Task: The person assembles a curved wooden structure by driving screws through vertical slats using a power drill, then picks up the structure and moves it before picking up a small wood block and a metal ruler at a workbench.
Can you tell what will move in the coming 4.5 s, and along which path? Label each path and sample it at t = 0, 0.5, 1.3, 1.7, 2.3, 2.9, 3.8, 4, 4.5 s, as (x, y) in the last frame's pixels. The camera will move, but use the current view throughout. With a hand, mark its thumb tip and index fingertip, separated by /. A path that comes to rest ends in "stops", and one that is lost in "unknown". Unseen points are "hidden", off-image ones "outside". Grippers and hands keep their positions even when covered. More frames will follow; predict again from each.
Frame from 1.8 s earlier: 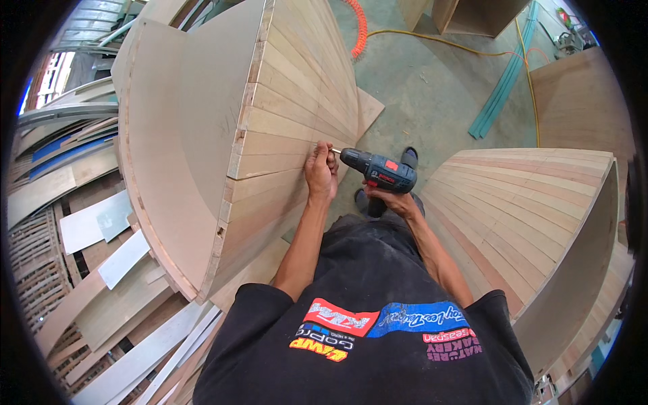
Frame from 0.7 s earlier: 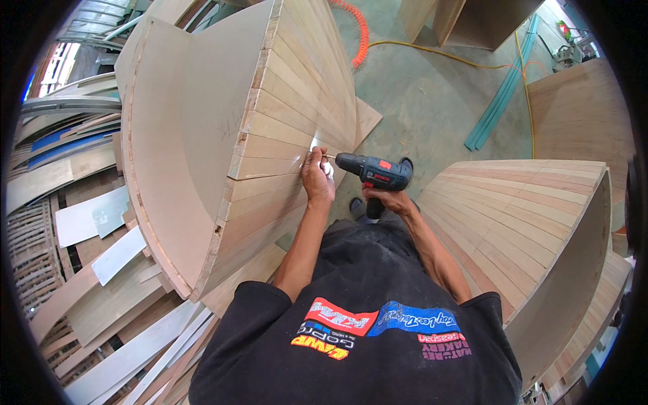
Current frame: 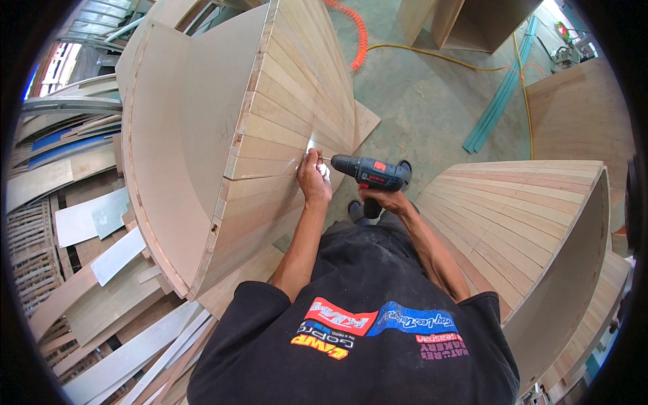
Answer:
blue and black cordless drill: (374, 173) (373, 173) (372, 175) (371, 174) (368, 172) (366, 182) (368, 188) (367, 189) (363, 175)
left hand: (311, 149)/(319, 151) (309, 149)/(318, 151) (312, 149)/(318, 153) (312, 149)/(318, 152) (320, 171)/(331, 175) (249, 102)/(252, 122) (248, 129)/(262, 128) (248, 129)/(264, 127) (241, 121)/(249, 131)

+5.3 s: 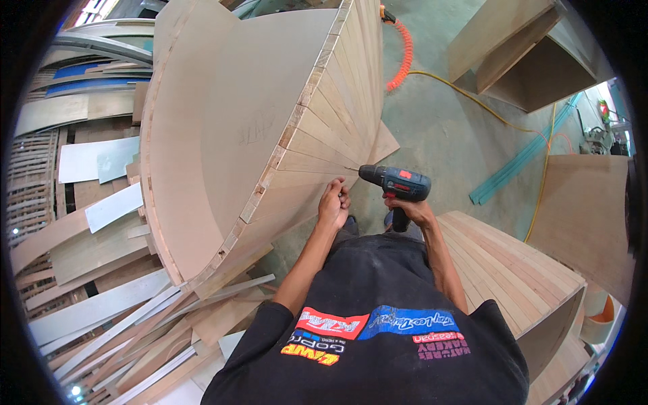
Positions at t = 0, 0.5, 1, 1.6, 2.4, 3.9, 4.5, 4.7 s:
blue and black cordless drill: (399, 183) (401, 188) (401, 192) (395, 191) (394, 193) (393, 190) (386, 197) (385, 195)
handful of dark screws: (342, 194) (350, 182) (353, 179) (351, 173) hidden hidden (280, 149) (278, 148)
small dark screw: hidden (347, 172) (349, 168) (347, 163) (345, 162) (338, 161) hidden hidden
left hand: (337, 180)/(342, 181) (338, 164)/(343, 168) (340, 157)/(345, 161) (340, 152)/(346, 153) (338, 152)/(344, 155) (229, 149)/(238, 181) (310, 125)/(276, 164) (303, 120)/(279, 161)
right hand: (388, 201)/(389, 193) (392, 208)/(391, 197) (385, 211)/(384, 201) (379, 206)/(380, 197) (375, 207)/(377, 203) (376, 204)/(380, 202) (373, 206)/(377, 205) (375, 203)/(377, 199)

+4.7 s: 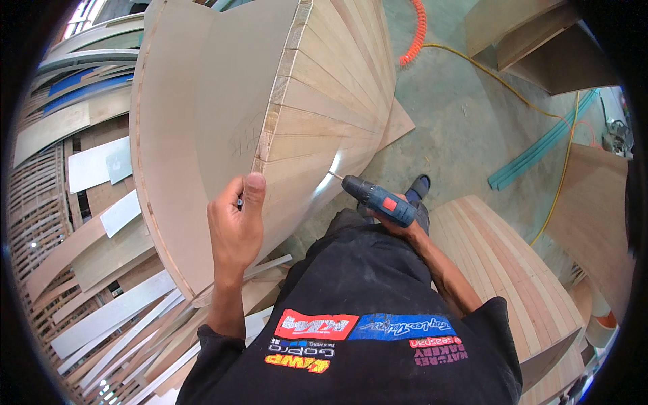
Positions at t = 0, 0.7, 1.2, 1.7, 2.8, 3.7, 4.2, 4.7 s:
blue and black cordless drill: (383, 202) (418, 156) (440, 159) (452, 148) (402, 169) (400, 170) (398, 170) (394, 170)
handful of dark screws: (240, 202) (352, 219) (375, 166) hidden hidden hidden hidden hidden
small dark screw: hidden hidden (376, 143) (385, 153) (352, 147) (350, 148) (348, 148) (339, 145)
left hand: (259, 173)/(247, 207) (350, 198)/(358, 206) (373, 142)/(378, 142) (381, 147)/(384, 154) (343, 136)/(353, 144) (342, 138)/(352, 144) (341, 139)/(352, 144) (328, 174)/(348, 185)
right hand: (372, 212)/(374, 207) (416, 176)/(414, 163) (427, 180)/(427, 170) (448, 175)/(444, 164) (407, 187)/(396, 161) (402, 176)/(399, 167) (398, 187)/(398, 167) (395, 185)/(395, 167)

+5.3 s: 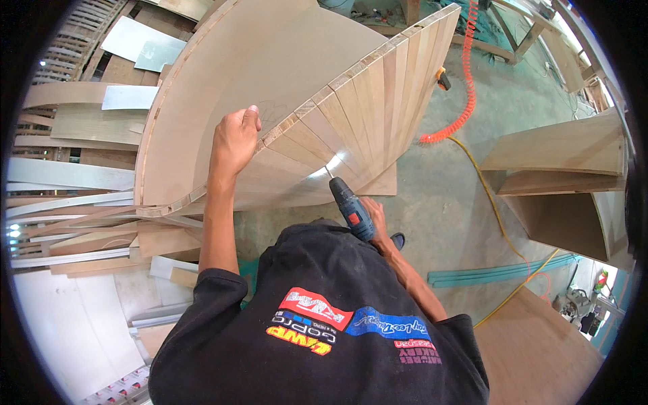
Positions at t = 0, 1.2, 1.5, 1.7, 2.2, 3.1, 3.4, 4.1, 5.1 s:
blue and black cordless drill: (352, 211) (399, 227) (394, 228) (393, 230) (396, 228) (389, 206) (391, 204) stops
handful of dark screws: hidden (353, 189) (353, 191) (354, 191) (358, 191) (352, 172) (351, 171) hidden hidden
small dark screw: hidden hidden (363, 184) (361, 184) (363, 181) (357, 163) (357, 162) (357, 158) (355, 157)
left hand: (254, 105)/(251, 130) (354, 176)/(361, 180) (355, 177)/(356, 178) (357, 172)/(356, 173) (360, 168)/(359, 168) (352, 151)/(357, 153) stops
right hand: (357, 213)/(356, 204) (388, 238)/(393, 235) (383, 241)/(389, 239) (382, 242)/(388, 240) (384, 238)/(390, 241) (371, 219)/(374, 210) (372, 217)/(373, 209) (370, 214)/(373, 210) (371, 210)/(375, 206)

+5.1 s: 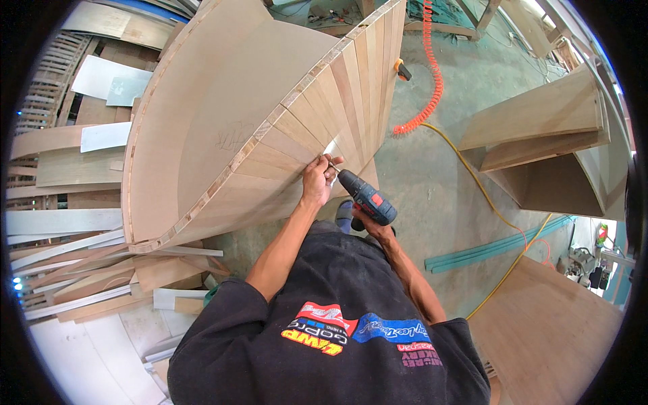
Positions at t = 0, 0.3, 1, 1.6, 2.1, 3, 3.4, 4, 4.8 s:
blue and black cordless drill: (370, 199) (368, 202) (366, 201) (366, 198) (365, 194) (361, 190) (358, 188) (362, 188) (356, 195)
left hand: (325, 156)/(329, 156) (325, 158)/(329, 158) (326, 159)/(329, 159) (324, 159)/(331, 158) (319, 188)/(327, 192) (260, 105)/(267, 112) (263, 104)/(270, 111) (265, 111)/(278, 109) (264, 106)/(275, 106)
right hand: (354, 212)/(357, 206) (353, 212)/(355, 207) (353, 213)/(355, 209) (356, 209)/(360, 206) (358, 204)/(362, 202) (358, 197)/(359, 191) (360, 197)/(358, 186) (348, 201)/(348, 197) (346, 206)/(348, 201)

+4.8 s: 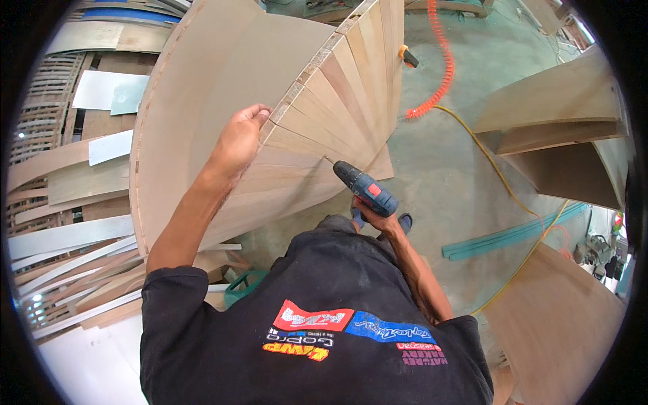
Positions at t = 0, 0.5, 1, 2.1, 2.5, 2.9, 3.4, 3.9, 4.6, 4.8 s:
blue and black cordless drill: (367, 190) (404, 195) (421, 205) (411, 200) (408, 198) (398, 184) (396, 179) stops
handful of dark screws: hidden (334, 202) (356, 182) (365, 170) (366, 164) hidden hidden hidden hidden hidden
small dark screw: hidden (358, 192) (361, 169) (366, 163) (366, 153) (359, 144) (357, 140) (354, 138) (354, 138) (347, 134)
left hand: (258, 114)/(271, 110) (334, 185)/(342, 188) (355, 164)/(361, 165) (357, 148)/(371, 152) (358, 144)/(370, 147) (353, 134)/(362, 138) (350, 129)/(358, 133) (349, 129)/(356, 132) (348, 128)/(356, 131) (345, 144)/(354, 148)
right hand: (356, 202)/(358, 197) (392, 213)/(394, 202) (398, 219)/(401, 207) unknown

